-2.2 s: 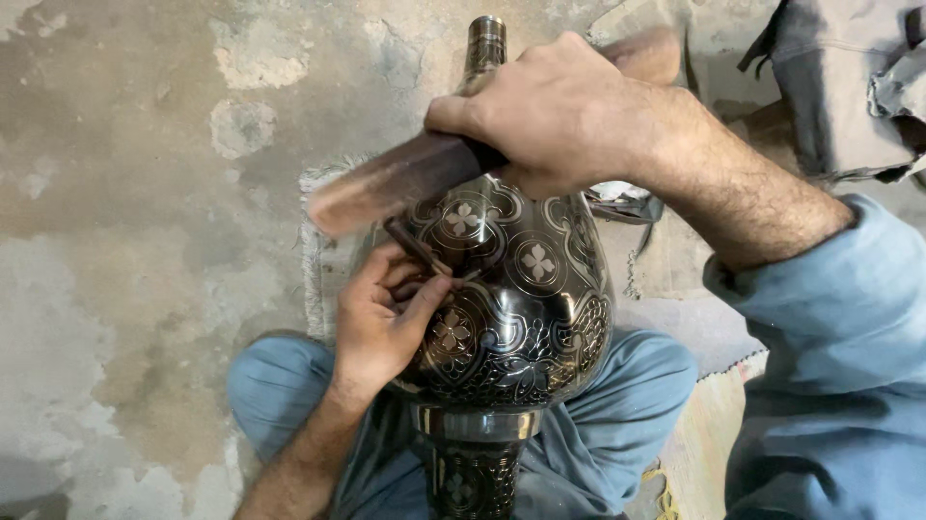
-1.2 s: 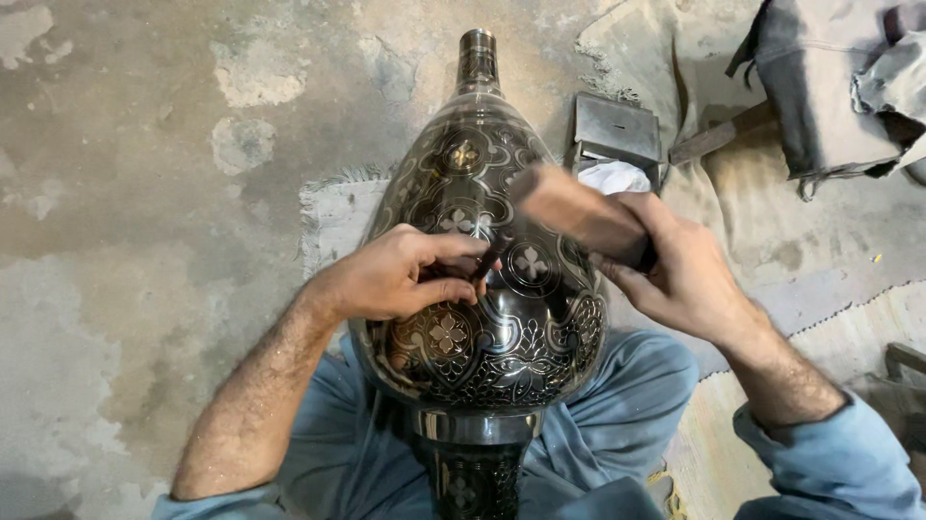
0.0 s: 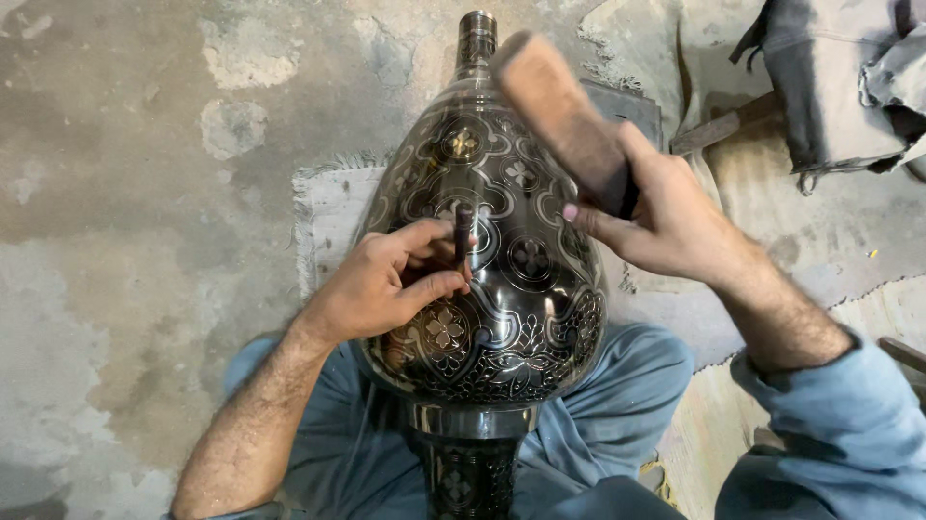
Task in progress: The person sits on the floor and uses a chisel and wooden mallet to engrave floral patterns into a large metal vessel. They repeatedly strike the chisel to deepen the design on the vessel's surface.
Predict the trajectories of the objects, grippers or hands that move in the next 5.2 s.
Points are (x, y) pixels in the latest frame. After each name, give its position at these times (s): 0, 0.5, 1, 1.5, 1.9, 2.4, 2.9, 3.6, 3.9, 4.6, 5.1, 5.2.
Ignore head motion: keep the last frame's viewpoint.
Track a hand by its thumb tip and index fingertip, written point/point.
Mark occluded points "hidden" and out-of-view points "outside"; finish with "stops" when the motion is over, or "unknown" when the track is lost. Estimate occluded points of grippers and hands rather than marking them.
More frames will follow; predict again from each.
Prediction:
wooden mallet stick: (600, 162) (560, 162) (533, 127) (549, 132) (508, 87) (532, 141) (616, 177) (675, 315) (638, 294) (598, 199) (565, 141) (546, 112)
small metal chisel: (463, 246) (450, 246) (435, 247) (418, 250) (425, 246) (441, 246) (479, 244) (520, 303) (513, 308) (470, 253) (437, 257) (435, 258)
left hand: (459, 284)/(468, 237) (452, 285)/(457, 243) (448, 281)/(442, 239) (436, 281)/(423, 250) (444, 275)/(428, 240) (453, 279)/(445, 239) (468, 283)/(486, 237) (479, 321)/(519, 301) (470, 316)/(520, 296) (458, 290)/(468, 261) (449, 296)/(441, 255) (447, 294)/(440, 259)
right hand: (582, 221)/(593, 147) (552, 185)/(544, 107) (536, 184)/(512, 108) (558, 160)/(493, 111) (510, 150)/(486, 55) (542, 192)/(503, 103) (598, 231)/(600, 153) (635, 316)/(651, 275) (624, 306)/(644, 260) (590, 224)/(605, 158) (572, 183)/(534, 102) (553, 177)/(539, 84)

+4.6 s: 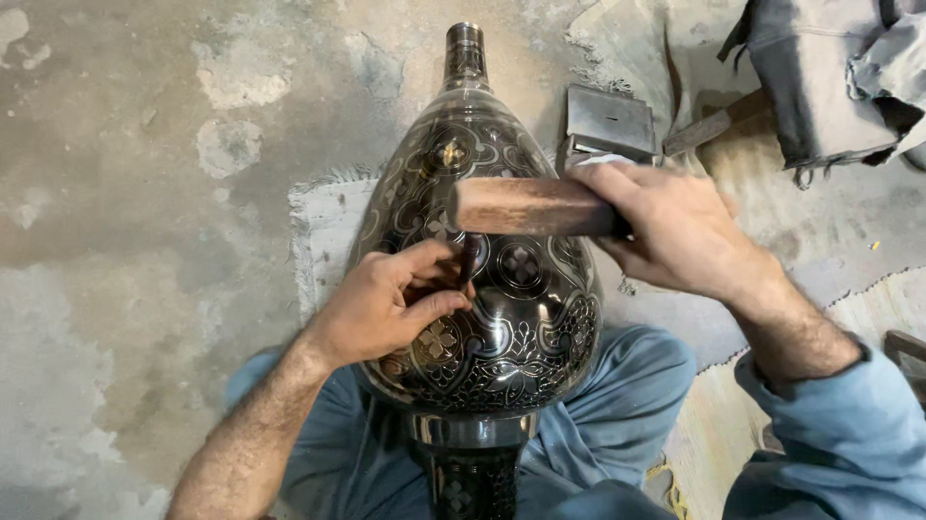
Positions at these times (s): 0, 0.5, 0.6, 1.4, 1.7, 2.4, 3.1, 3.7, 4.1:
wooden mallet stick: (593, 208) (557, 153) (537, 126) (565, 170) (600, 211) (648, 347) (653, 231) (610, 168) (540, 135)
small metal chisel: (469, 266) (436, 271) (435, 272) (456, 260) (484, 269) (525, 341) (497, 286) (462, 278) (427, 283)
left hand: (459, 303)/(468, 273) (450, 309)/(441, 269) (448, 307)/(440, 272) (462, 302)/(455, 262) (475, 305)/(491, 263) (484, 350)/(529, 331) (476, 316)/(505, 276) (458, 317)/(463, 278) (444, 318)/(429, 276)
right hand: (586, 232)/(598, 167) (566, 194)/(525, 116) (547, 189)/(529, 100) (566, 208)/(541, 131) (590, 245)/(606, 168) (617, 324)/(650, 301) (607, 286)/(624, 236) (588, 232)/(585, 159) (557, 198)/(509, 126)

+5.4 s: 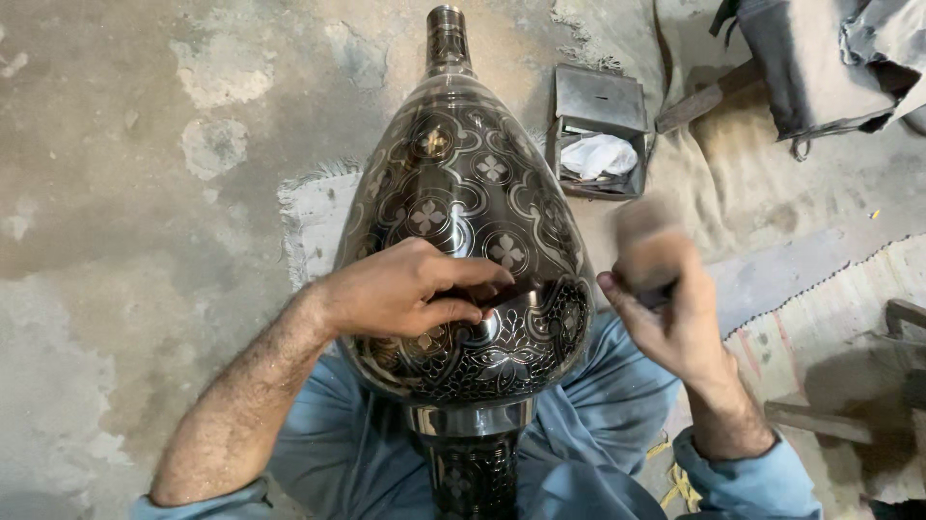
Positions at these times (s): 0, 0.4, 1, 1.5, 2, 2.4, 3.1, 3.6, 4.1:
wooden mallet stick: (651, 260) (647, 317) (595, 236) (455, 160) (537, 177) (565, 189) (606, 187) (609, 289) (629, 302)
small metal chisel: (506, 295) (515, 327) (473, 284) (408, 291) (446, 267) (462, 276) (474, 280) (506, 303) (509, 321)
left hand: (477, 321)/(512, 283) (480, 340)/(520, 318) (457, 318)/(475, 275) (430, 319)/(413, 294) (452, 306)/(442, 257) (459, 314)/(457, 263) (464, 314)/(476, 277) (469, 325)/(517, 290) (467, 326)/(530, 307)
right hand: (611, 285)/(630, 243) (621, 307)/(641, 267) (598, 265)/(605, 193) (505, 185)/(437, 134) (548, 217)/(514, 138) (564, 217)/(551, 136) (605, 233)/(591, 153) (612, 313)/(614, 255) (621, 324)/(631, 270)

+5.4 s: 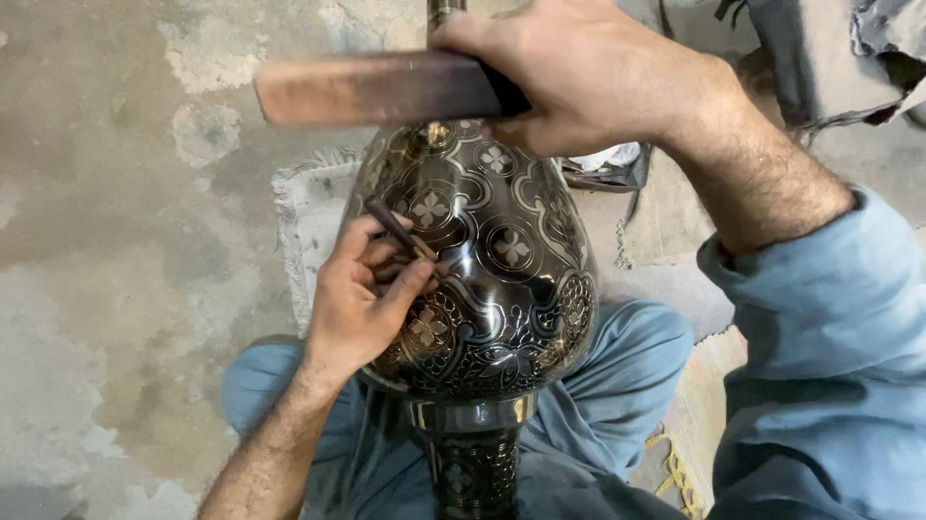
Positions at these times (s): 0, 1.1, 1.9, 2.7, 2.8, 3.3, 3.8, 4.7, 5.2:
wooden mallet stick: (485, 84) (604, 194) (626, 282) (647, 240) (625, 246) (661, 183) (615, 253) (644, 300) (677, 266)
small metal chisel: (405, 237) (476, 238) (504, 291) (497, 265) (494, 258) (476, 252) (478, 270) (512, 291) (508, 278)
left hand: (422, 267)/(407, 226) (453, 274)/(481, 221) (459, 302)/(512, 288) (452, 283)/(504, 253) (454, 281)/(504, 247) (445, 280)/(484, 237) (443, 281)/(490, 258) (469, 297)/(521, 287) (471, 295)/(517, 269)
right hand: (488, 131)/(440, 52) (593, 222)/(607, 154) (616, 306)/(632, 250) (607, 279)/(628, 234) (600, 270)/(630, 219) (605, 246)/(624, 197) (620, 273)/(632, 221) (619, 295)/(651, 256) (624, 291)/(651, 245)

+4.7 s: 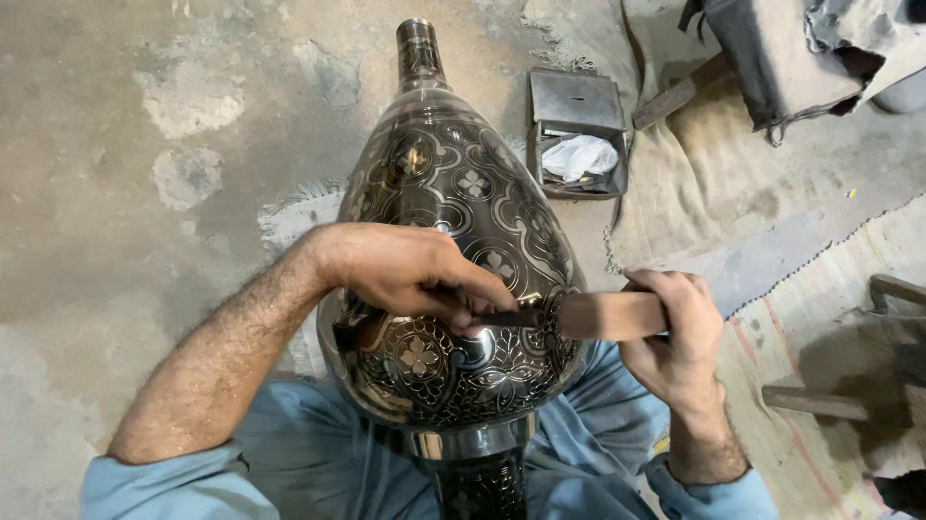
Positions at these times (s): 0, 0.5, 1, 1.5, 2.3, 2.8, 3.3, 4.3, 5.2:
wooden mallet stick: (637, 313) (665, 277) (600, 273) (554, 189) (615, 284) (653, 357) (673, 326) (611, 296) (624, 312)
small metal chisel: (505, 318) (500, 305) (446, 266) (436, 272) (495, 306) (508, 348) (513, 346) (453, 286) (505, 322)
left hand: (463, 327)/(514, 312) (464, 324)/(508, 295) (442, 306)/(458, 260) (441, 310)/(438, 272) (463, 331)/(502, 290) (460, 354)/(515, 338) (472, 353)/(527, 337) (448, 326)/(456, 286) (466, 347)/(509, 314)
right hand: (612, 310)/(639, 270) (617, 305)/(638, 259) (597, 292)/(584, 238) (563, 222)/(545, 144) (615, 309)/(622, 252) (617, 330)/(650, 296) (616, 338)/(653, 290) (609, 321)/(595, 261) (612, 328)/(630, 272)

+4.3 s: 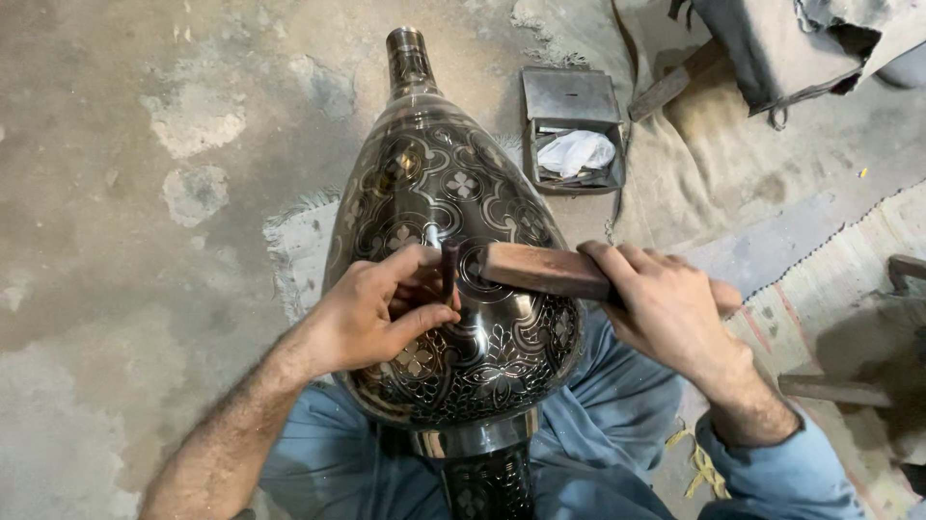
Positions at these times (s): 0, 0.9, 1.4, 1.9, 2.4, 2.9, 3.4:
wooden mallet stick: (611, 280) (622, 294) (617, 322) (680, 361) (609, 335) (593, 271) (524, 182)
small metal chisel: (450, 276) (501, 308) (507, 347) (508, 351) (495, 348) (417, 299) (423, 293)
left hand: (446, 315)/(453, 276) (464, 334)/(505, 300) (465, 348)/(522, 338) (462, 346)/(525, 340) (442, 341)/(504, 332) (427, 327)/(415, 296) (432, 326)/(424, 290)
right hand: (610, 306)/(592, 246) (611, 311)/(625, 253) (616, 342)/(621, 287) (608, 336)/(654, 302) (610, 333)/(627, 285) (588, 288)/(570, 231) (513, 218)/(488, 127)

